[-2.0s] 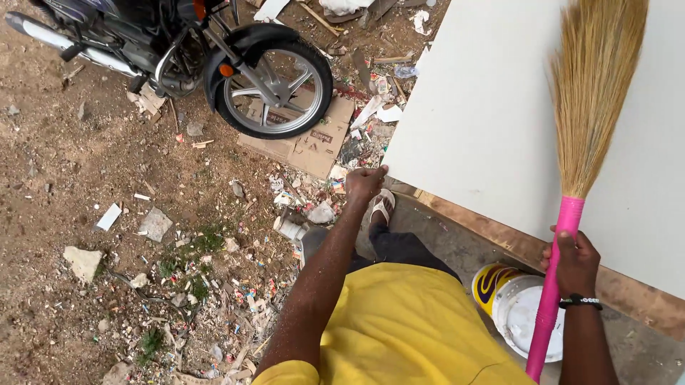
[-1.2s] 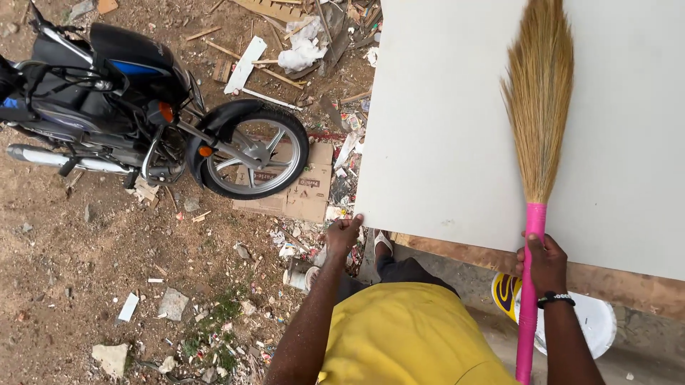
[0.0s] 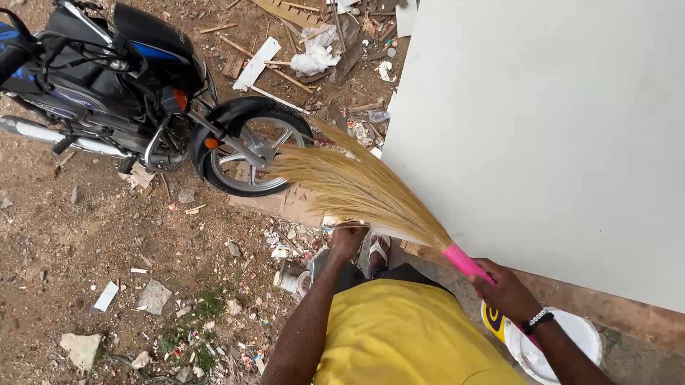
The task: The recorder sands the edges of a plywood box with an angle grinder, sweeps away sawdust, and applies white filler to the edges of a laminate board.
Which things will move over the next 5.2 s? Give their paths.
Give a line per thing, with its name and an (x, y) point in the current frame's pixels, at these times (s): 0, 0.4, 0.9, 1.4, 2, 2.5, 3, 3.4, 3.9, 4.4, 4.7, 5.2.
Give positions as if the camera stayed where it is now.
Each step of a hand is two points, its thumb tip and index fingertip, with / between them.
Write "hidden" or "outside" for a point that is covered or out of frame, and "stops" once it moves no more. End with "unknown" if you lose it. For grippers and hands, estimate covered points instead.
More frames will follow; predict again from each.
grass broom with pink handle: (447, 248) (657, 215) (379, 197) (455, 159) (561, 108) outside outside outside outside (349, 106) (227, 105) outside
left hand: (368, 226)/(362, 233) (366, 228)/(361, 235) (294, 234)/(296, 242) (245, 266)/(247, 277) (324, 125)/(326, 122) (407, 43)/(411, 48) (463, 1)/(465, 19) outside outside (344, 4)/(349, 21) (291, 18)/(296, 39) unknown
right hand: (474, 273)/(470, 266) (646, 222)/(624, 219) (411, 213)/(408, 220) unknown

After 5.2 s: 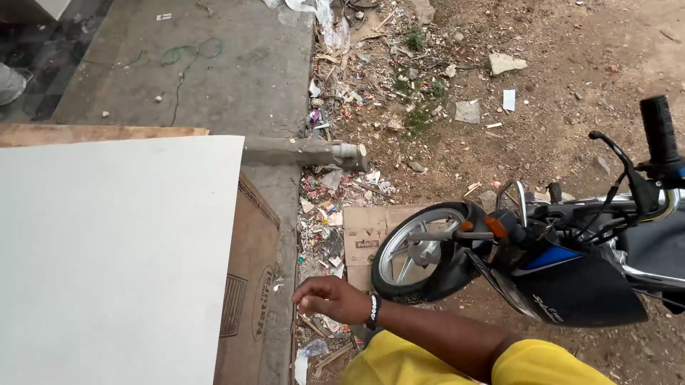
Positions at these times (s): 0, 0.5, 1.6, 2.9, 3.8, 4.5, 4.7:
grass broom with pink handle: (227, 366) outside (128, 184) (173, 199) (14, 219) outside outside
right hand: (303, 303)/(295, 304) (293, 268)/(285, 274) (139, 201)/(134, 188) (176, 227)/(178, 216) (20, 239)/(23, 231) outside outside

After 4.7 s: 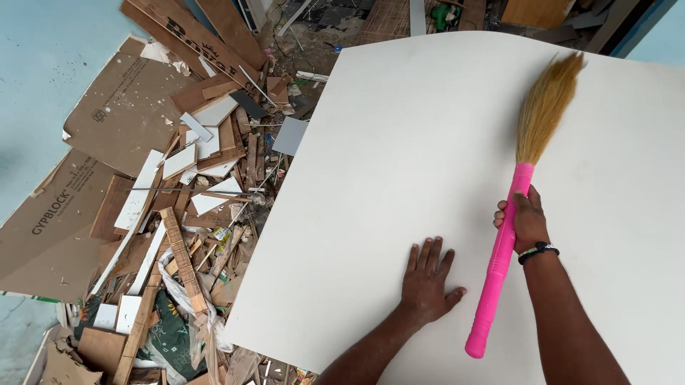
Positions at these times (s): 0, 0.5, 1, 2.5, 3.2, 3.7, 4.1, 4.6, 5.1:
grass broom with pink handle: (522, 176) (315, 277) (433, 373) outside outside outside outside outside outside
left hand: (461, 288)/(445, 250) (238, 308)/(245, 307) (245, 278)/(254, 271) outside/(560, 359) (681, 384)/(673, 325) (660, 357)/(638, 304) outside outside outside
right hand: (517, 193)/(519, 182) (341, 298)/(343, 267) outside outside outside outside outside outside outside

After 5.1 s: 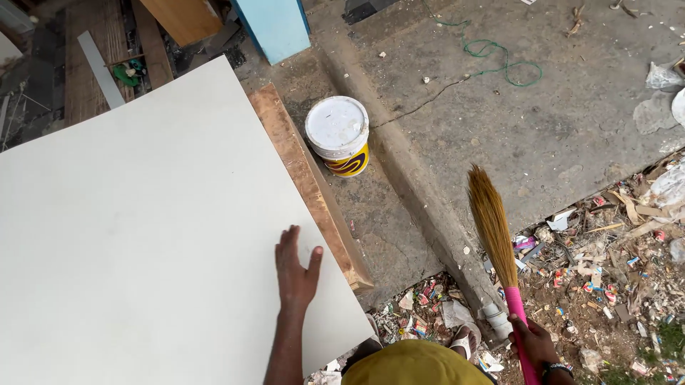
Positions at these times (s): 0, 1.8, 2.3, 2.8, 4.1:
grass broom with pink handle: (512, 289) hidden hidden (532, 302) (430, 42)
left hand: (325, 256)/(303, 239) (309, 240)/(267, 241) (317, 232)/(273, 230) (347, 250)/(302, 242) (346, 213)/(303, 215)

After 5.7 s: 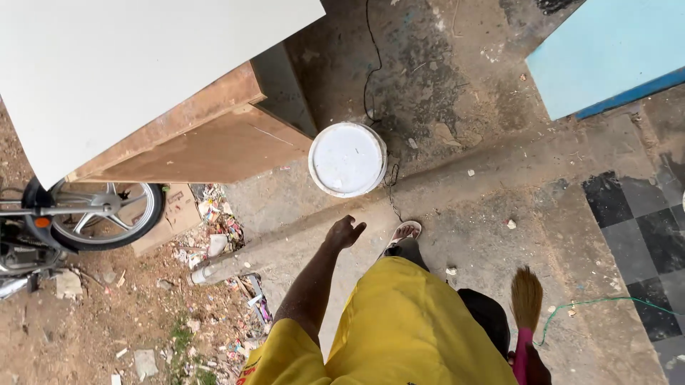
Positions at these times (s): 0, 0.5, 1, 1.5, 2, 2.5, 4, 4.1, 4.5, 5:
grass broom with pink handle: (526, 333) (595, 257) outside outside outside outside outside outside outside outside
left hand: (364, 224)/(351, 220) (401, 277)/(383, 278) (519, 187)/(500, 173) outside outside outside outside outside outside outside
right hand: (524, 357)/(512, 363) (600, 271)/(590, 278) outside outside/(684, 349) outside outside outside outside outside outside

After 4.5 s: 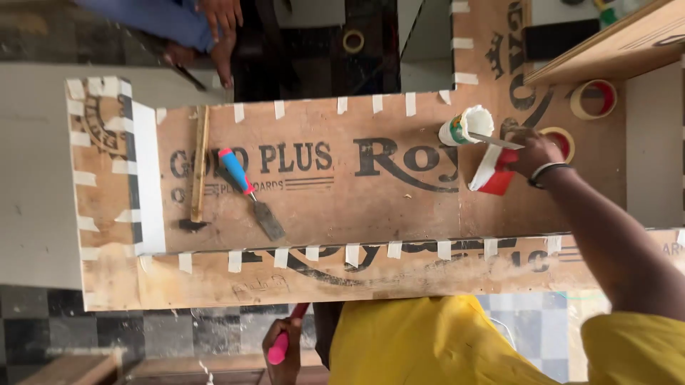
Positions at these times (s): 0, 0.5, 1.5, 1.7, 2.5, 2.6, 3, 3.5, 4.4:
grass broom with pink handle: (298, 313) (328, 299) outside outside outside outside outside outside outside
red scraper with white filler on its edge: (495, 169) outside outside outside outside outside outside outside hidden
left hand: (299, 314)/(295, 326) (344, 311)/(331, 318) outside outside outside outside outside outside outside
right hand: (503, 168)/(513, 132) outside outside outside outside outside outside outside unknown

